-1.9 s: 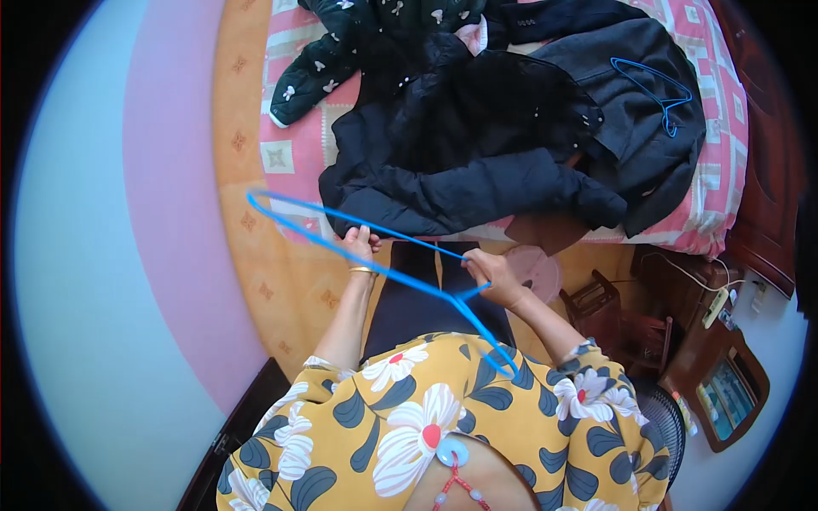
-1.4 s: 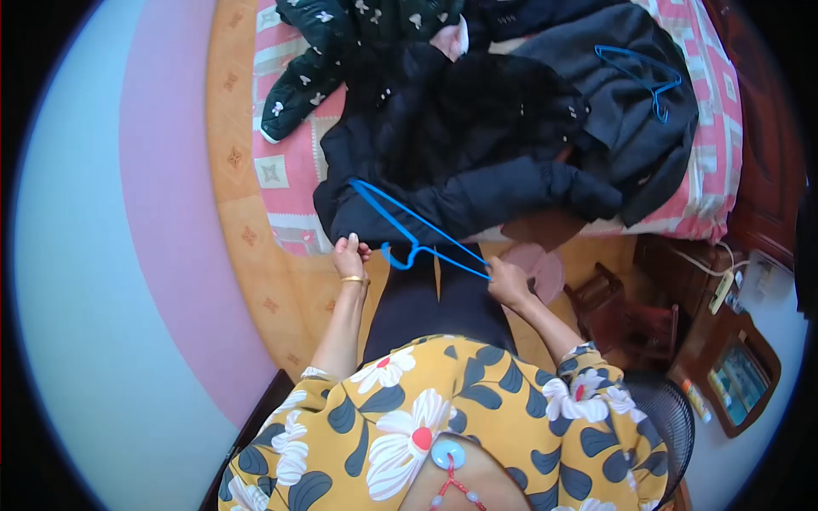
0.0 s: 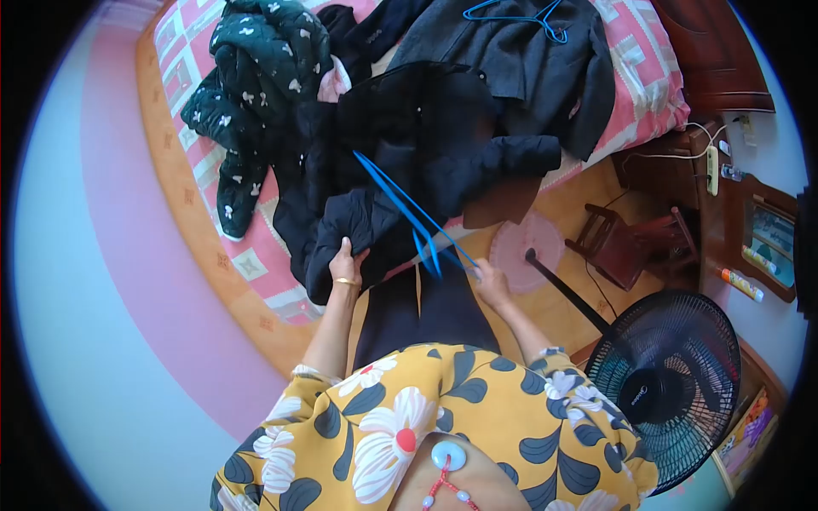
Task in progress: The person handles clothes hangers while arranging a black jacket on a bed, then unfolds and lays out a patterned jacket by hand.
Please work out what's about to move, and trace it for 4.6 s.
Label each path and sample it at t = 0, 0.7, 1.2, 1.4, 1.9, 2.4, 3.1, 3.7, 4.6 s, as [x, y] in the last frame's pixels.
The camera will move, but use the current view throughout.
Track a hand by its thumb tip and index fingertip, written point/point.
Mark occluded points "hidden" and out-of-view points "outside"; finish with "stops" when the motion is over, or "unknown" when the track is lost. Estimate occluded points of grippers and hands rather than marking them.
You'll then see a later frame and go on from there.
blue clothes hanger: [415, 217] [440, 226] [443, 212] [444, 213] [422, 248] [462, 218] [511, 207] [411, 209] [434, 159]
left hand: [347, 238]/[353, 236] [340, 241]/[351, 243] [341, 247]/[353, 254] [344, 248]/[358, 256] [349, 251]/[367, 264] [415, 217]/[412, 204] [428, 188]/[427, 188] [374, 171]/[373, 167] [332, 123]/[328, 105]
right hand: [481, 271]/[478, 268] [481, 276]/[479, 275] [480, 276]/[477, 275] [478, 285]/[473, 285] [462, 298]/[461, 297] [481, 291]/[477, 292] [488, 277]/[481, 278] [441, 267]/[437, 272] [453, 223]/[449, 226]

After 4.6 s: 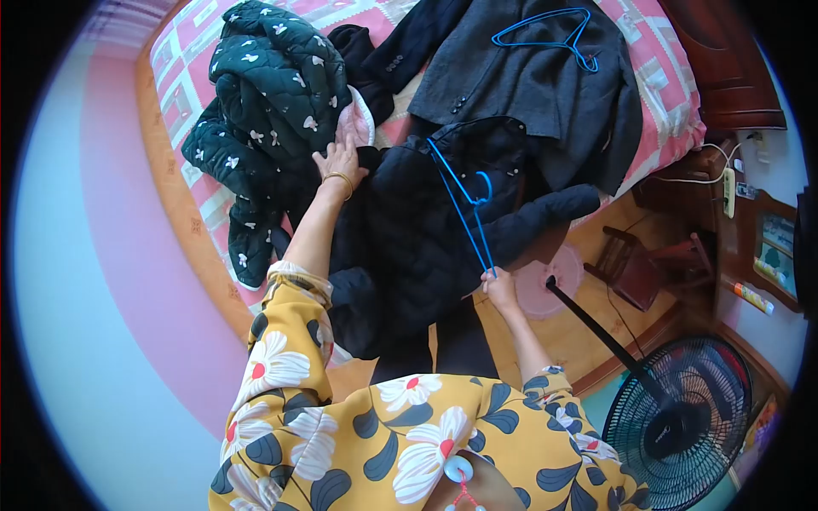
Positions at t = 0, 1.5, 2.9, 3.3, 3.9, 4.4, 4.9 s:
blue clothes hanger: [468, 207] [444, 213] [445, 209] [425, 213] [350, 251] [336, 295] [352, 285]
black puffer jacket: [409, 230] [386, 245] [376, 252] [376, 254] [375, 258] stops
left hand: [357, 171]/[351, 149] [323, 228]/[317, 224] [286, 246]/[284, 241] [294, 231]/[289, 235] [276, 271]/[278, 275] [280, 285]/[281, 290] [279, 319]/[269, 307]
right hand: [489, 276]/[485, 279] [461, 293]/[457, 295] [459, 290]/[457, 291] [446, 294]/[444, 296] [383, 328]/[382, 334] [388, 339]/[388, 343] [408, 327]/[407, 329]

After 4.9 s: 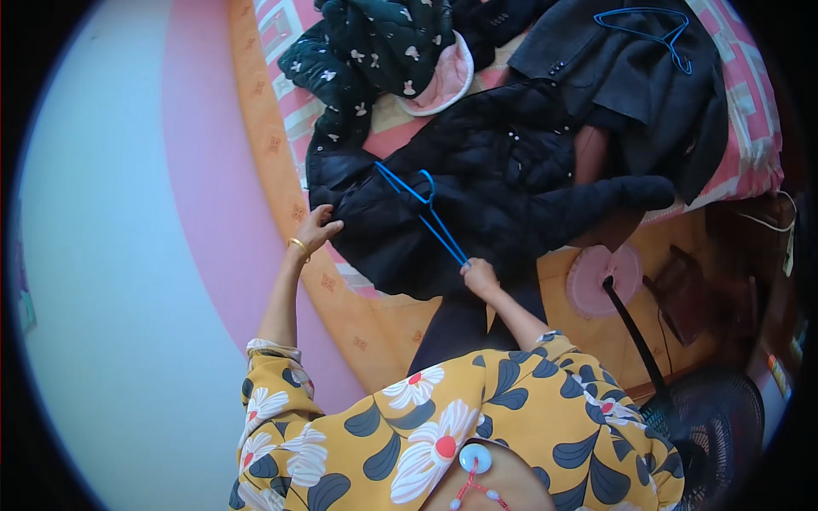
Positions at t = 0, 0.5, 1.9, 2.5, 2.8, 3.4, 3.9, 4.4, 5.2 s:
blue clothes hanger: [422, 211] [387, 241] [355, 276] [450, 208] [505, 183] [521, 178] [543, 220] [483, 253] [471, 256]
black puffer jacket: [454, 198] [444, 206] [439, 225] [460, 211] [470, 202] [482, 206] [438, 228] [423, 248] [419, 232]
left hand: [340, 224]/[333, 212] [330, 230]/[329, 231] [317, 253]/[317, 253] [346, 214]/[342, 201] [427, 158]/[413, 136] [450, 146]/[454, 152] [360, 198]/[370, 203] [339, 206]/[345, 218] [335, 206]/[335, 221]
right hand: [466, 267]/[464, 270] [430, 299]/[429, 299] [399, 324]/[398, 323] [485, 290]/[482, 286] [533, 248]/[530, 245] [545, 241]/[542, 241] [505, 292]/[499, 293] [486, 316]/[482, 316] [483, 305]/[480, 303]

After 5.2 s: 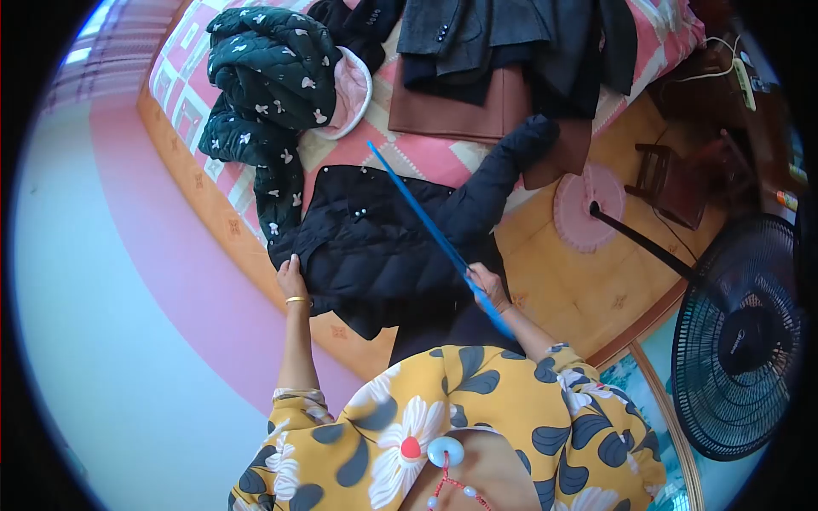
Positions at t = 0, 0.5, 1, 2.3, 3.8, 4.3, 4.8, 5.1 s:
blue clothes hanger: [442, 243] [418, 227] [422, 248] outside [602, 127] [508, 42] [600, 110] [459, 134]
black puffer jacket: [383, 243] [374, 248] [369, 258] [341, 219] [422, 118] [418, 108] [420, 111] [418, 131]
left hand: [295, 253]/[302, 267] [285, 266]/[293, 277] [283, 281]/[290, 289] [126, 177]/[142, 165] [478, 146]/[477, 142] [478, 117]/[473, 113] [440, 95]/[438, 83] [393, 142]/[387, 127]
right hand: [475, 283]/[473, 282] [473, 287]/[471, 286] [466, 300]/[463, 303] [478, 77]/[472, 73] [541, 174]/[540, 169] [493, 102]/[487, 98] [515, 157]/[511, 152] [463, 200]/[460, 202]

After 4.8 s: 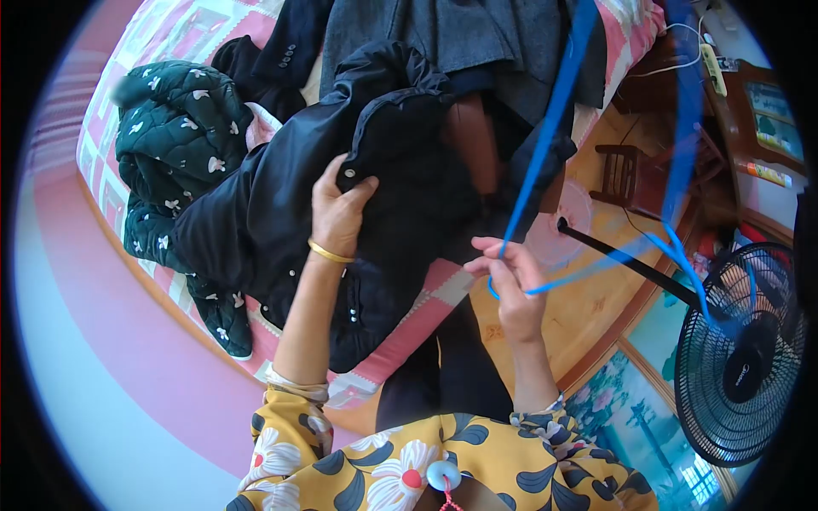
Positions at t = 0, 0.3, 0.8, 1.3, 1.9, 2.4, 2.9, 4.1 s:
blue clothes hanger: [611, 179] [407, 197] [448, 176] [536, 297] [408, 313] [374, 350] [419, 346] [544, 372]
black puffer jacket: [351, 204] [355, 221] [344, 233] [332, 263] [328, 279] [334, 280] [337, 293] [340, 281]
left hand: [376, 177]/[371, 156] [325, 242]/[314, 223] [299, 318]/[288, 315] [293, 366]/[303, 367] [313, 368]/[322, 369] [317, 368]/[324, 368] [324, 349]/[319, 344] [287, 298]/[290, 287]
right hand: [494, 260]/[488, 255] [424, 280]/[421, 282] [462, 277]/[453, 282] [426, 344]/[416, 344] [394, 381]/[386, 382] [389, 396]/[385, 399] [414, 408]/[408, 409] [417, 366]/[407, 365]

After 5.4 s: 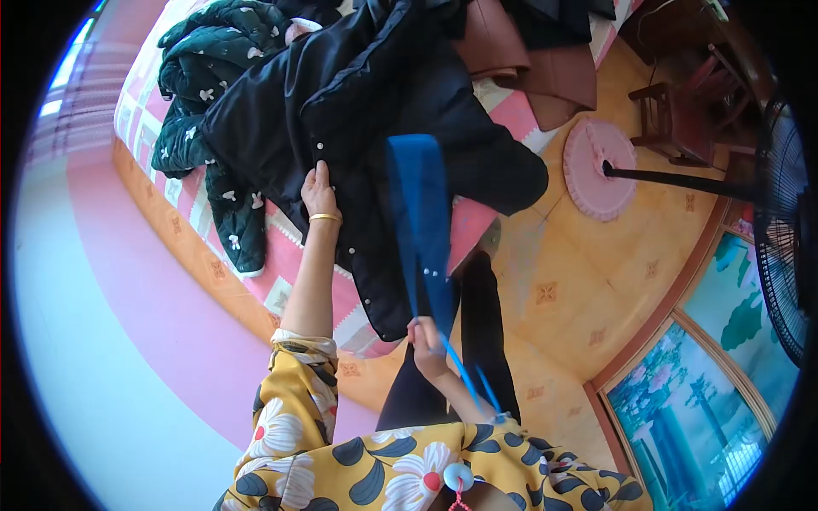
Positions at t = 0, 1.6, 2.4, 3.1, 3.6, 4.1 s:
blue clothes hanger: [428, 268] [494, 154] outside [490, 79] outside [417, 96]
black puffer jacket: [364, 147] [373, 133] hidden [475, 24] [463, 21] [465, 36]
left hand: [325, 163]/[335, 167] [443, 16]/[419, 17] unknown
right hand: [420, 328]/[413, 335] [516, 225]/[511, 234] [593, 97]/[584, 103] [514, 148]/[510, 151] [489, 47]/[483, 54] [486, 151]/[480, 153]

